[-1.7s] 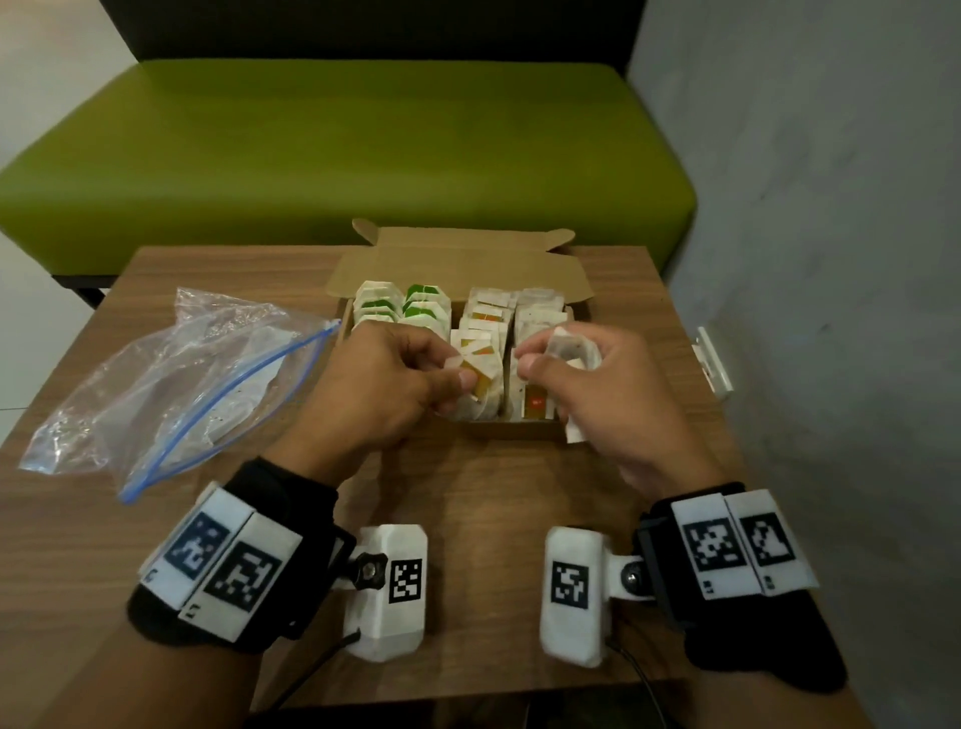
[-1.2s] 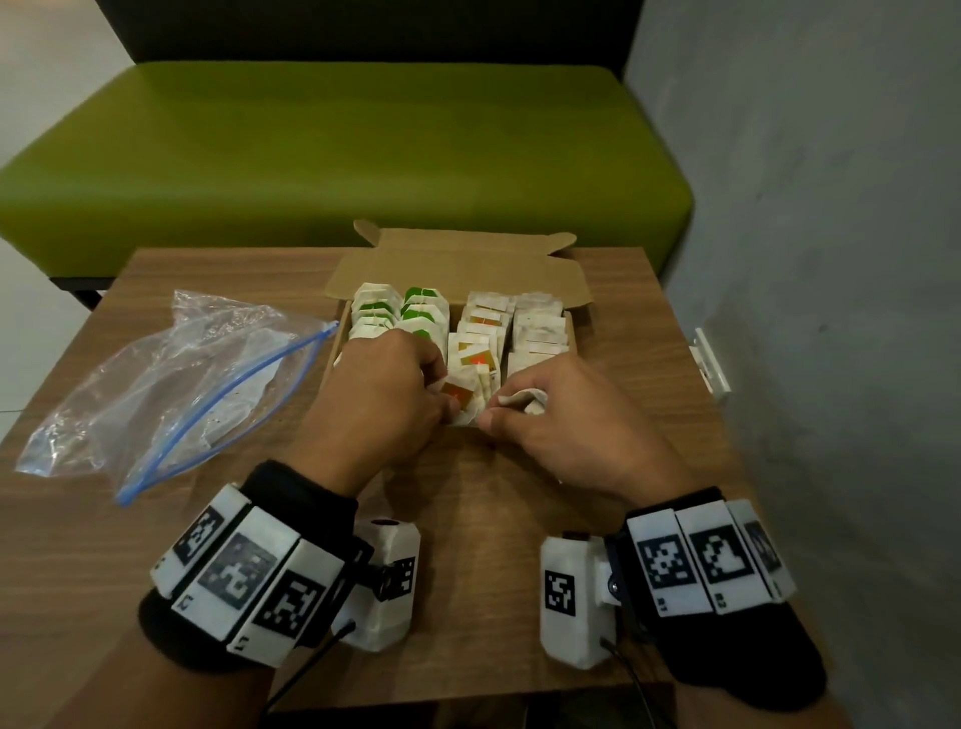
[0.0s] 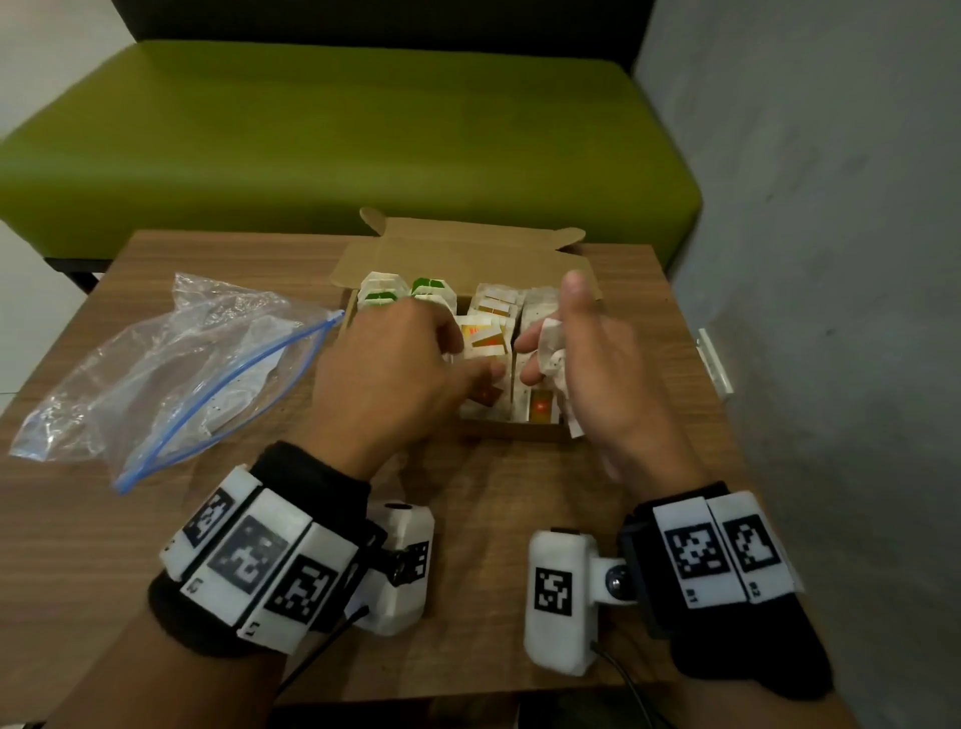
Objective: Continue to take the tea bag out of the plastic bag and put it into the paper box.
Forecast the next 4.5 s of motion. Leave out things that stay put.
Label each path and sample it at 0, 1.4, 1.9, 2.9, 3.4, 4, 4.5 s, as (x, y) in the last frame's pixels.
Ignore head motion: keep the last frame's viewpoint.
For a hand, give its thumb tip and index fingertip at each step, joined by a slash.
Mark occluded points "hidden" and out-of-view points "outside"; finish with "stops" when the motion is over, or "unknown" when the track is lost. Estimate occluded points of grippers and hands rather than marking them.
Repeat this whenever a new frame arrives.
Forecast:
white tea bag with orange tag: (553, 353) (507, 291) (502, 293) (473, 351) (536, 395) (573, 397) (548, 401)
white tea bag with orange tag: (569, 409) (554, 296) (573, 348) hidden hidden hidden (563, 333)
left hand: (506, 358)/(464, 360) (475, 235)/(499, 271) (499, 288)/(507, 281) (477, 337)/(475, 329) (522, 387)/(532, 378) (578, 374)/(553, 342) (571, 354)/(551, 342)
right hand: (574, 269)/(515, 349) (516, 315)/(489, 309) (501, 313)/(497, 310) (504, 433)/(525, 429) (533, 435)/(547, 380) (634, 253)/(576, 311) (610, 256)/(537, 276)

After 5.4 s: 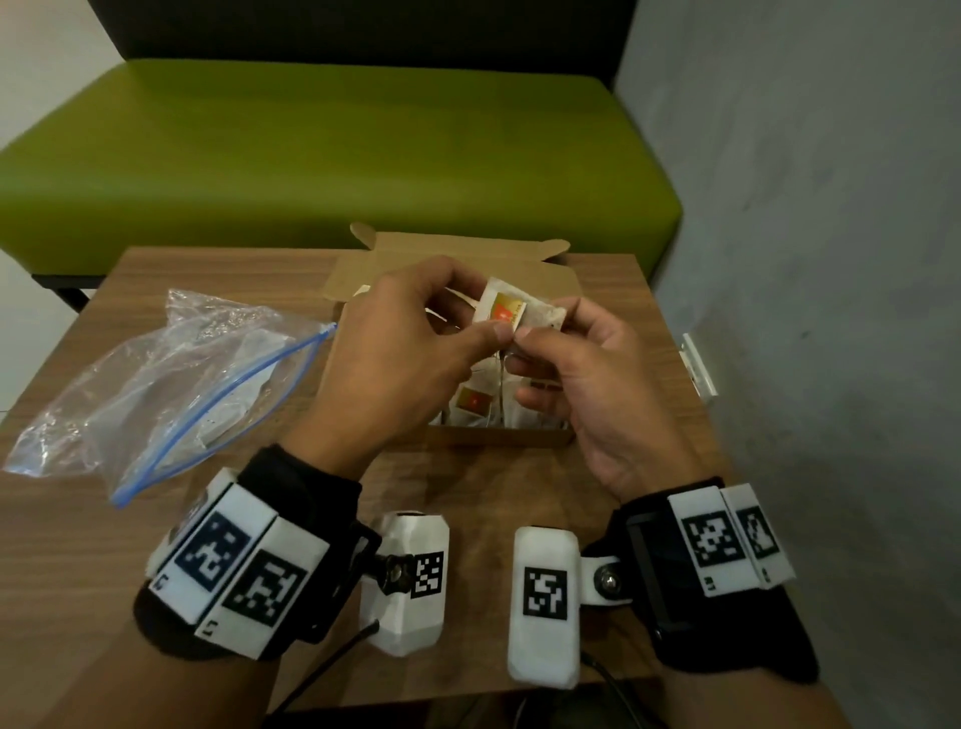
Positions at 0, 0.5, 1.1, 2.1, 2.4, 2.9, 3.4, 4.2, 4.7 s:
white tea bag with orange tag: (515, 313) (519, 304) (518, 292) (528, 291) (546, 295) (539, 275) (529, 261) (520, 252) (490, 288)
left hand: (514, 322)/(499, 297) (498, 299)/(514, 289) (504, 332)/(509, 296) (494, 276)/(501, 252) (502, 283)/(506, 289) (507, 301)/(486, 305) (499, 292)/(485, 300) (507, 290)/(489, 290) (481, 267)/(477, 242)
right hand: (512, 326)/(516, 313) (508, 306)/(538, 303) (535, 295)/(538, 279) (512, 314)/(503, 277) (517, 310)/(507, 286) (535, 293)/(525, 275) (520, 290)/(541, 292) (522, 278)/(502, 277) (481, 324)/(482, 303)

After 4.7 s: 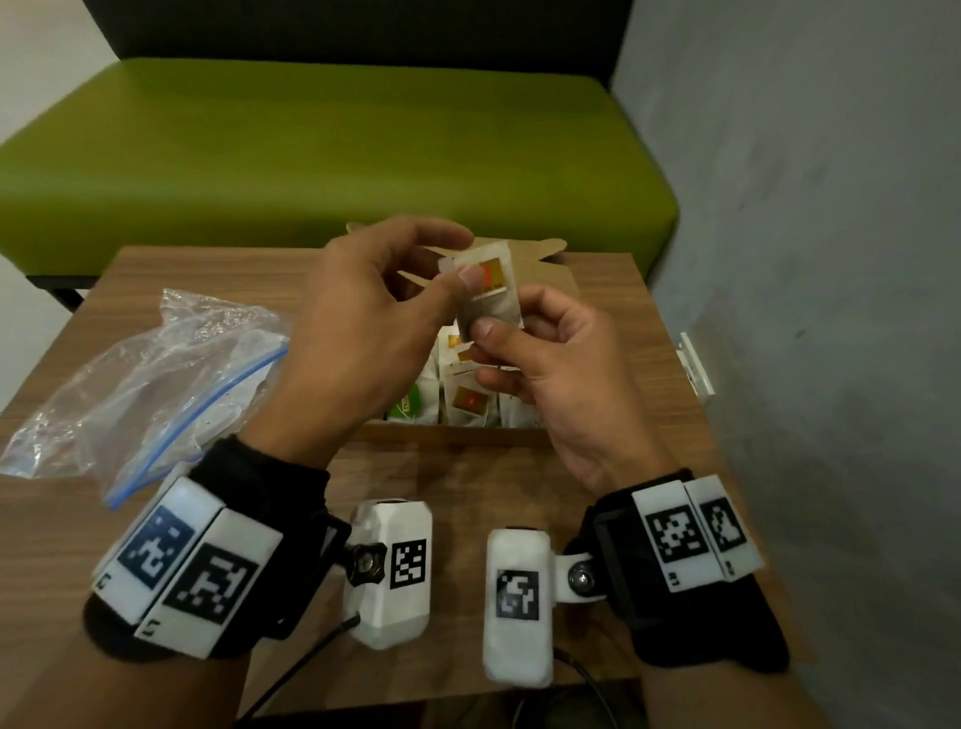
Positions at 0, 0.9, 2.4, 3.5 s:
white tea bag with orange tag: (485, 287) (474, 397) (461, 395) (467, 394)
left hand: (476, 266)/(472, 240) (471, 380)/(472, 377) (480, 321)/(489, 303) (396, 255)/(382, 266)
right hand: (476, 323)/(477, 302) (453, 425)/(451, 425) (441, 421)/(455, 419) (553, 330)/(556, 326)

